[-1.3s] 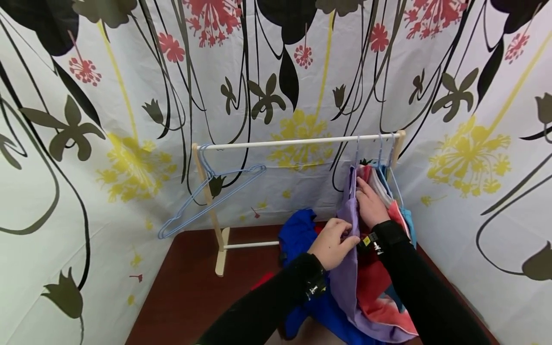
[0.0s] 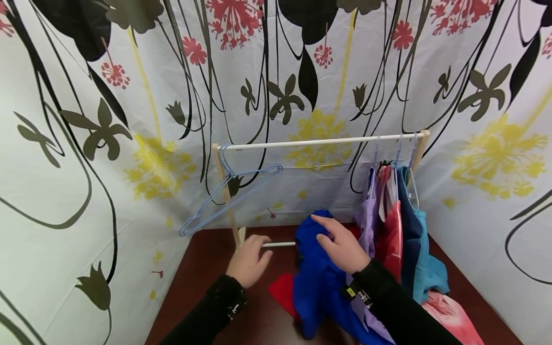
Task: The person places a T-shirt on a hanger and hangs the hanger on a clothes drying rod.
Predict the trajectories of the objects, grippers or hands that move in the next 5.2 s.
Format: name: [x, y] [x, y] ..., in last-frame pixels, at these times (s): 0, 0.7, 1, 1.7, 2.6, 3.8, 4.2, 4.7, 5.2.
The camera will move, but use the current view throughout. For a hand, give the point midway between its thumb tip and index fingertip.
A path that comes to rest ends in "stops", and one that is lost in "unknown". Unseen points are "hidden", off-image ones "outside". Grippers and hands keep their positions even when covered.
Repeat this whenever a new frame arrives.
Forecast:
royal blue T-shirt: [319, 278] [319, 278] [319, 278] [319, 278] [319, 278] [319, 278] [292, 222] [284, 217] [277, 208]
light blue hanger: [231, 192] [231, 192] [232, 189] [233, 191] [246, 185] [271, 239] [266, 240] [270, 229] [268, 226]
left hand: [273, 247] [215, 207] [209, 204] [218, 219] [229, 225] [255, 276] [253, 276] [253, 264] [251, 260]
right hand: [318, 226] [323, 238] [328, 239] [329, 240] [332, 245] [309, 238] [302, 233] [301, 230] [313, 220]

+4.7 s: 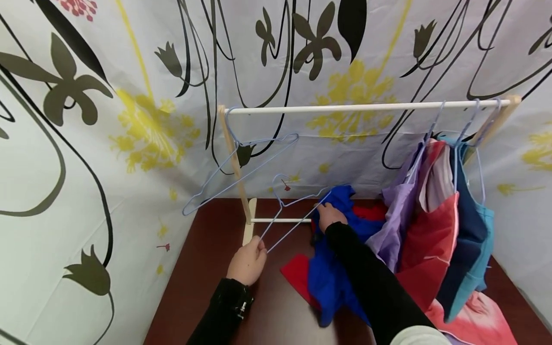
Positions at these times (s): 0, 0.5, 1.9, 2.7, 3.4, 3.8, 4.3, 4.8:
royal blue T-shirt: [335, 270] [336, 266] [346, 281] [346, 285] [350, 293] [349, 296] [351, 298] [350, 288]
light blue hanger: [286, 217] [285, 213] [315, 216] [323, 218] [327, 222] [330, 226] [339, 221] [348, 210]
left hand: [266, 253] [263, 249] [290, 247] [299, 248] [308, 253] [317, 254] [310, 256] [311, 264]
right hand: [321, 212] [335, 203] [345, 195] [333, 204] [334, 211] [341, 215] [352, 211] [363, 198]

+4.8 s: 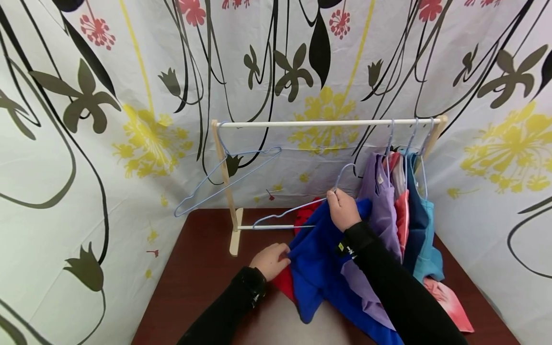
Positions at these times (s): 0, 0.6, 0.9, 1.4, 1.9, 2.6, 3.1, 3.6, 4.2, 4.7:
light blue hanger: [323, 208] [322, 209] [322, 210] [321, 212] [313, 213] [308, 216] [310, 214] [306, 209] [302, 210] [299, 208]
left hand: [293, 258] [275, 253] [269, 248] [270, 241] [287, 233] [298, 224] [289, 240] [277, 244] [274, 242] [272, 244]
right hand: [334, 197] [337, 201] [337, 202] [332, 206] [321, 209] [313, 214] [316, 210] [338, 201] [356, 197] [361, 194]

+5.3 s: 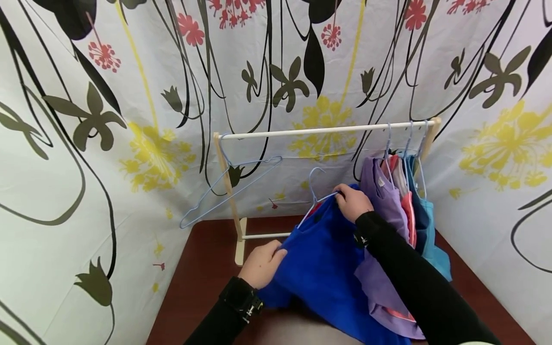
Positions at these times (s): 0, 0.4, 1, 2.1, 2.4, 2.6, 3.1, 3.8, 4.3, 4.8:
royal blue T-shirt: [324, 266] [332, 264] [351, 265] [357, 263] [362, 220] stops
light blue hanger: [316, 204] [342, 188] [356, 171] [370, 169] stops
light blue hanger: [231, 181] [231, 181] [231, 181] [231, 181] [231, 181] [231, 181] [231, 181] [230, 183] [236, 182] [240, 174]
left hand: [287, 255] [299, 264] [350, 241] [369, 233] [344, 239] [321, 239] [246, 230] [205, 206] [216, 211] [219, 210]
right hand: [338, 193] [350, 181] [361, 159] [380, 177] [375, 180] [356, 186] [315, 226] [326, 244] [332, 249] [335, 253]

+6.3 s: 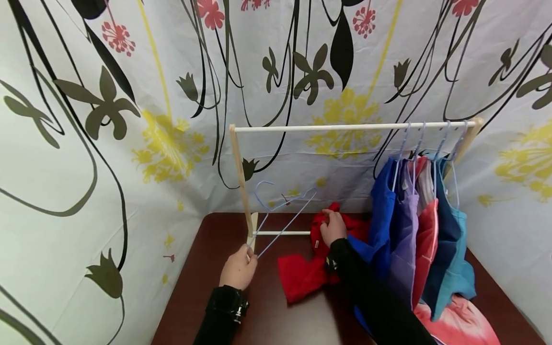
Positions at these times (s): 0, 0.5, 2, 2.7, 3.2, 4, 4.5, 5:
light blue hanger: [276, 219] [279, 223] [288, 230] [299, 226] [305, 224] [308, 224] [306, 228] [311, 231]
red T-shirt: [317, 257] [318, 252] [321, 249] [325, 253] [327, 257] [330, 263] [326, 265] [322, 270]
left hand: [257, 258] [265, 262] [267, 267] [279, 263] [286, 260] [292, 260] [292, 258] [288, 253]
right hand: [328, 217] [328, 220] [345, 202] [327, 207] [321, 207] [313, 214] [310, 219] [315, 223]

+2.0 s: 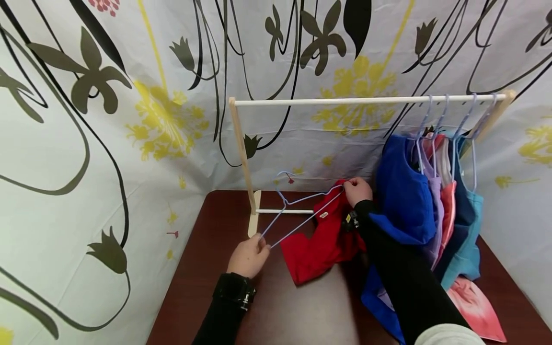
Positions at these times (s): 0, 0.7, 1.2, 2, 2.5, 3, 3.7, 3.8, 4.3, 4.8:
light blue hanger: [292, 213] [303, 209] [309, 207] [312, 207] [311, 211] [315, 214] [324, 210] [326, 210] [327, 211] [332, 206]
red T-shirt: [326, 238] [328, 238] [327, 241] [327, 242] [326, 245] stops
left hand: [269, 249] [282, 246] [289, 243] [295, 243] [295, 242] [291, 236] [310, 230] [316, 234] [320, 248] [303, 239]
right hand: [352, 183] [333, 189] [327, 189] [318, 197] [314, 203] [320, 206] [335, 200] [335, 199] [337, 200] [344, 194]

